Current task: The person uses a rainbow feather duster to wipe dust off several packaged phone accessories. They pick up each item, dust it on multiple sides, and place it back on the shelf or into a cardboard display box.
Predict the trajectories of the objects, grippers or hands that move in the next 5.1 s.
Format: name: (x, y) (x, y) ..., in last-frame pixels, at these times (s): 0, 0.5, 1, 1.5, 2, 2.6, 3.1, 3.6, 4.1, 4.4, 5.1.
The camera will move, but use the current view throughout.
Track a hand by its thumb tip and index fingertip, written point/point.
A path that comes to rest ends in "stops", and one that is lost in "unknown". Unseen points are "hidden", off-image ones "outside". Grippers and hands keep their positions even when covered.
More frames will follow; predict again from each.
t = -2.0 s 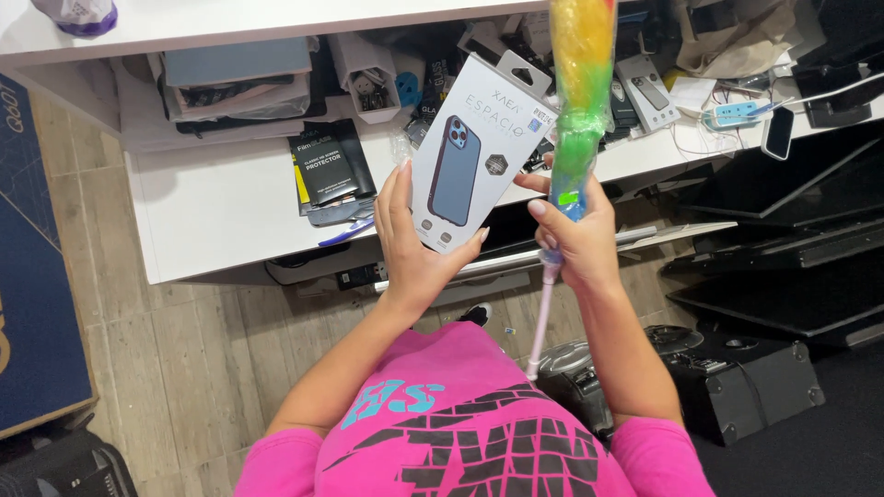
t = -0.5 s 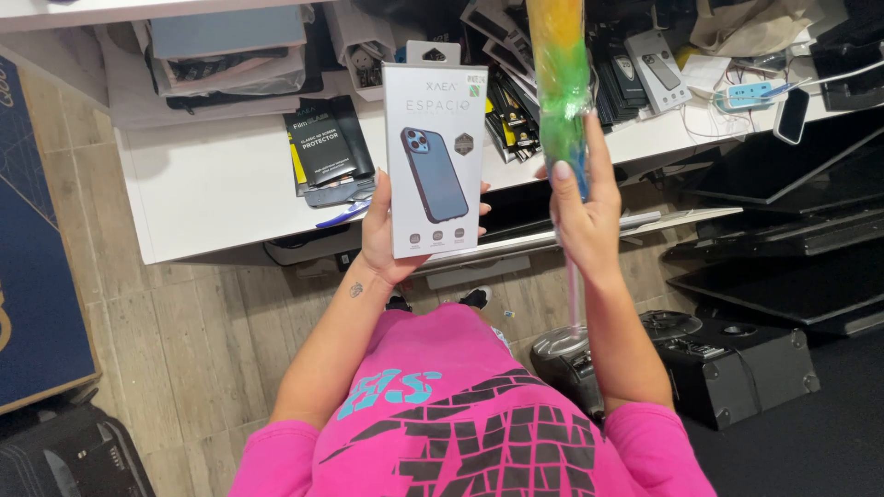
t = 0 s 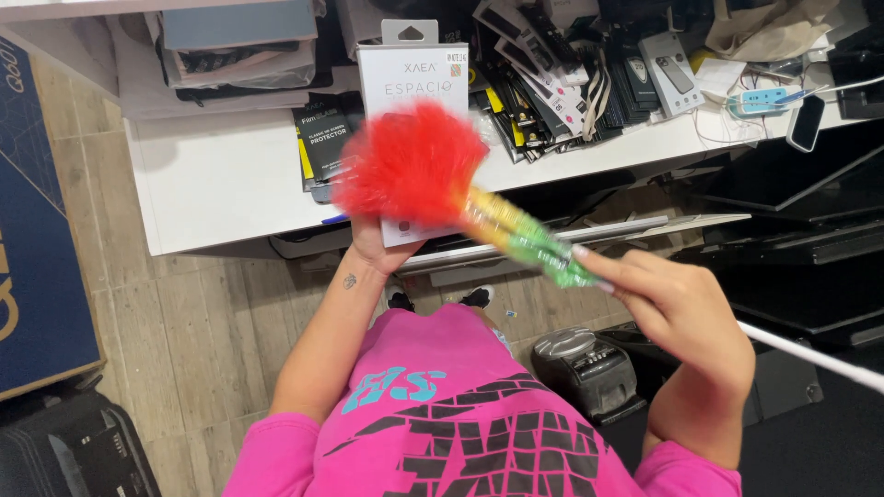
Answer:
white XAEA phone case box: (416, 138) (415, 133) (410, 156) (425, 144) (430, 158) (438, 159) (439, 161) (434, 155) (426, 153) (383, 139) (377, 120)
rainbow feather duster: (541, 251) (548, 274) (583, 256) (573, 282) (600, 238) (566, 269) (679, 192) (571, 303) (597, 254) (649, 220) (622, 232)
left hand: (365, 166)/(467, 165) (354, 169)/(435, 162) (413, 211)/(440, 154) (435, 182)/(408, 132) (405, 168)/(415, 154) (396, 172)/(419, 160) (396, 169)/(415, 156) (394, 167)/(411, 153) (388, 164)/(406, 151) (349, 157)/(364, 139) (348, 148)/(354, 122)
right hand: (614, 287)/(581, 253) (633, 315)/(593, 283) (658, 309)/(627, 266) (669, 330)/(624, 289) (681, 290)/(649, 248) (653, 309)/(614, 274) (724, 256)/(723, 217) (657, 340)/(614, 306) (676, 317)/(645, 272) (689, 291)/(688, 250) (646, 294)/(652, 262)

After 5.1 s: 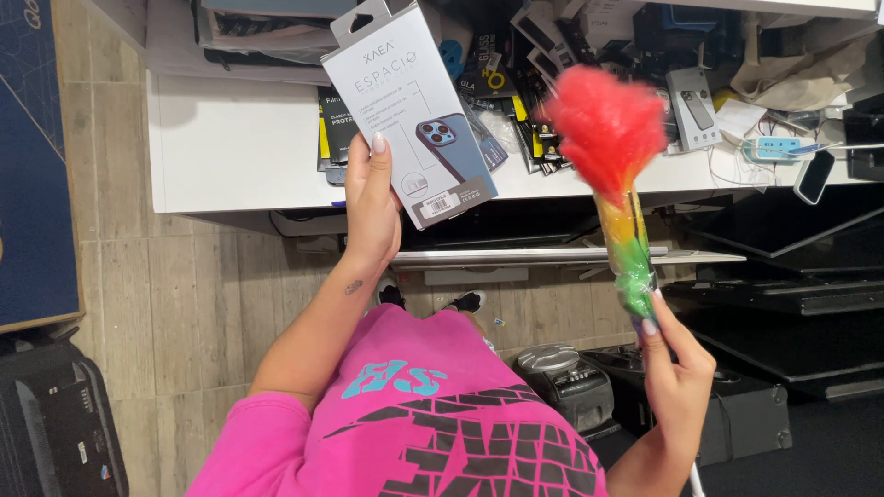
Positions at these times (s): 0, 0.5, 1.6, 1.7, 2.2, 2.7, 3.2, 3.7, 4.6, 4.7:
white XAEA phone case box: (410, 117) (422, 176) (542, 232) (544, 241) (561, 267) (556, 262) (568, 264) (565, 268) (564, 255) (568, 248)
rainbow feather duster: (631, 262) (534, 319) (652, 282) (678, 262) (735, 314) (746, 314) (748, 290) (750, 313) (737, 251) (740, 302)
left hand: (379, 141)/(387, 115) (379, 156)/(461, 150) (535, 230)/(559, 201) (552, 243)/(553, 182) (553, 315)/(573, 219) (553, 312)/(570, 217) (557, 311)/(578, 219) (558, 316)/(577, 223) (557, 304)/(576, 211) (573, 279)/(578, 208)
right hand: (646, 326)/(656, 296) (586, 349)/(562, 322) (724, 316)/(697, 288) (742, 306)/(719, 280) (830, 321)/(782, 305) (860, 319)/(796, 304) (867, 318)/(807, 291) (879, 324)/(810, 303) (833, 282)/(784, 259) (843, 308)/(786, 291)

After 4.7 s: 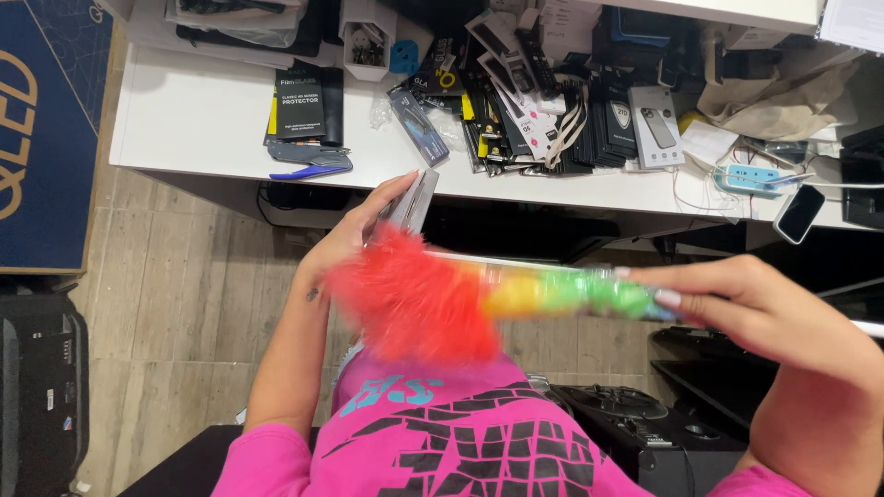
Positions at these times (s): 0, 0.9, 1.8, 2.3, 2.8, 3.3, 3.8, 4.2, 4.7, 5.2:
white XAEA phone case box: (406, 215) hidden (395, 234) (395, 204) (384, 219) (382, 219) (394, 229) (400, 244) (386, 229) (375, 279)
rainbow feather duster: (573, 290) (565, 274) (576, 248) (552, 288) (524, 253) (526, 249) (531, 230) (541, 234) (515, 316) (513, 259)
left hand: (410, 248)/(420, 176) (411, 259)/(415, 183) (391, 268)/(415, 184) (398, 236)/(417, 178) (342, 216)/(418, 185) (339, 185)/(401, 166) (355, 183)/(424, 175) (378, 216)/(408, 199) (446, 251)/(434, 211) (415, 230)/(417, 241)
right hand: (668, 303)/(621, 283) (651, 290)/(606, 273) (669, 271)/(627, 254) (632, 294)/(592, 279) (616, 291)/(567, 259) (617, 304)/(565, 263) (626, 287)/(576, 249) (635, 286)/(593, 245) (619, 325)/(563, 300) (598, 296)/(559, 264)

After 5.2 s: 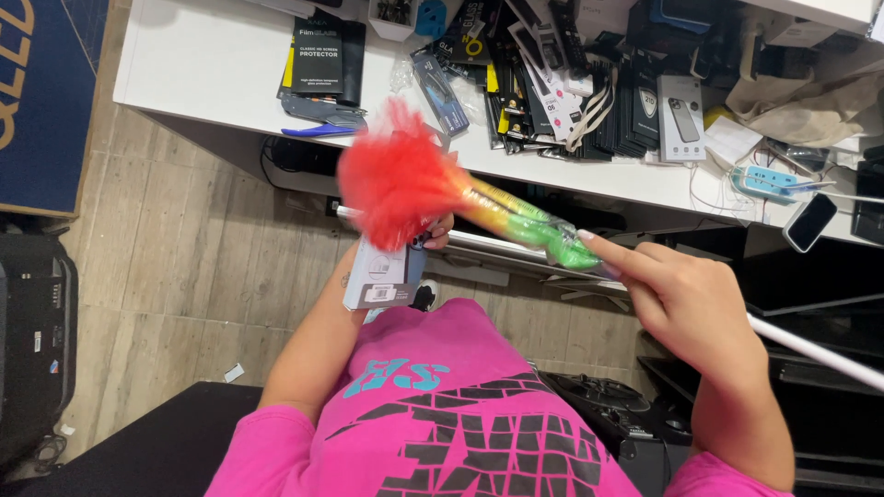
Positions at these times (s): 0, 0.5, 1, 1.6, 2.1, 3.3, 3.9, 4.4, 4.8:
white XAEA phone case box: (391, 242) (409, 229) (366, 193) (353, 196) (373, 235) (36, 263) outside outside outside
rainbow feather duster: (539, 232) (531, 265) (550, 282) (552, 299) (531, 303) (170, 217) outside outside outside
left hand: (435, 196)/(438, 206) (370, 160)/(433, 156) (312, 143)/(375, 118) (302, 154)/(369, 115) (334, 198)/(382, 151) outside outside outside outside
right hand: (624, 276)/(586, 241) (625, 302)/(578, 266) (634, 311)/(593, 278) (640, 319)/(597, 290) (609, 304)/(568, 294) (239, 197)/(199, 191) (40, 173)/outside outside outside

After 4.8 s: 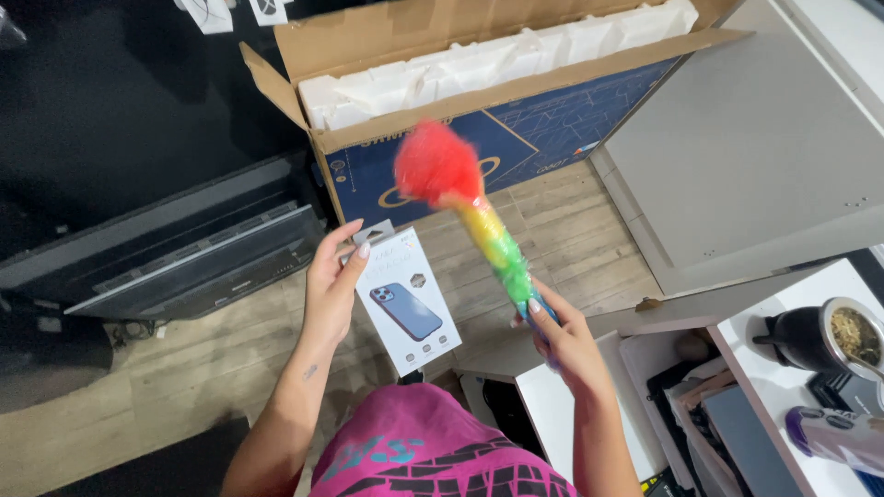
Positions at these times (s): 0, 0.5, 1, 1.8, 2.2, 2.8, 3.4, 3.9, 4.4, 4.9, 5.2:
white XAEA phone case box: (403, 300) (432, 178) (444, 98) (540, 19) outside hidden hidden (704, 6) hidden hidden hidden
rainbow feather duster: (508, 262) (489, 221) (484, 186) (592, 112) (634, 66) (669, 45) (710, 18) (776, 38) (827, 56) (856, 58) (855, 66)
left hand: (366, 248)/(359, 224) (415, 117)/(421, 96) (448, 45)/(463, 35) (543, 16)/outside outside (589, 17)/outside outside (695, 22)/outside (744, 45)/(756, 1) (767, 39)/outside (750, 51)/outside
right hand: (528, 308)/(521, 282) (467, 261)/(486, 226) (449, 211)/(479, 184) (587, 141)/(596, 127) (673, 82)/(659, 67) (706, 59)/(690, 51) (749, 28)/(730, 25) (815, 50)/(795, 46) (871, 61)/(851, 56) outside/(874, 63) outside/(873, 65)

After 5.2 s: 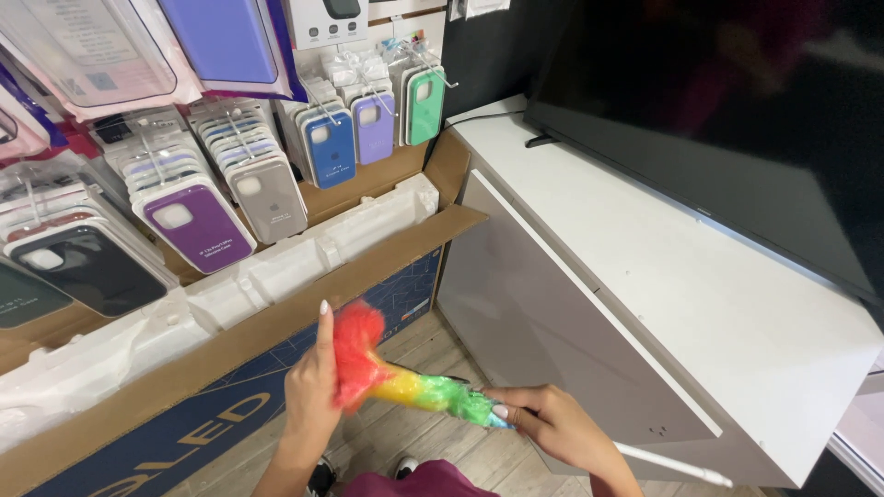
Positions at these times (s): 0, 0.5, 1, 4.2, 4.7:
white XAEA phone case box: hidden (316, 341) (300, 346) outside outside
rainbow feather duster: (450, 398) (440, 369) (429, 351) hidden hidden
left hand: (342, 358)/(324, 312) (324, 355)/(286, 321) (299, 366)/(266, 331) outside outside
right hand: (501, 402)/(482, 384) (487, 386)/(468, 377) (472, 377)/(451, 364) unknown

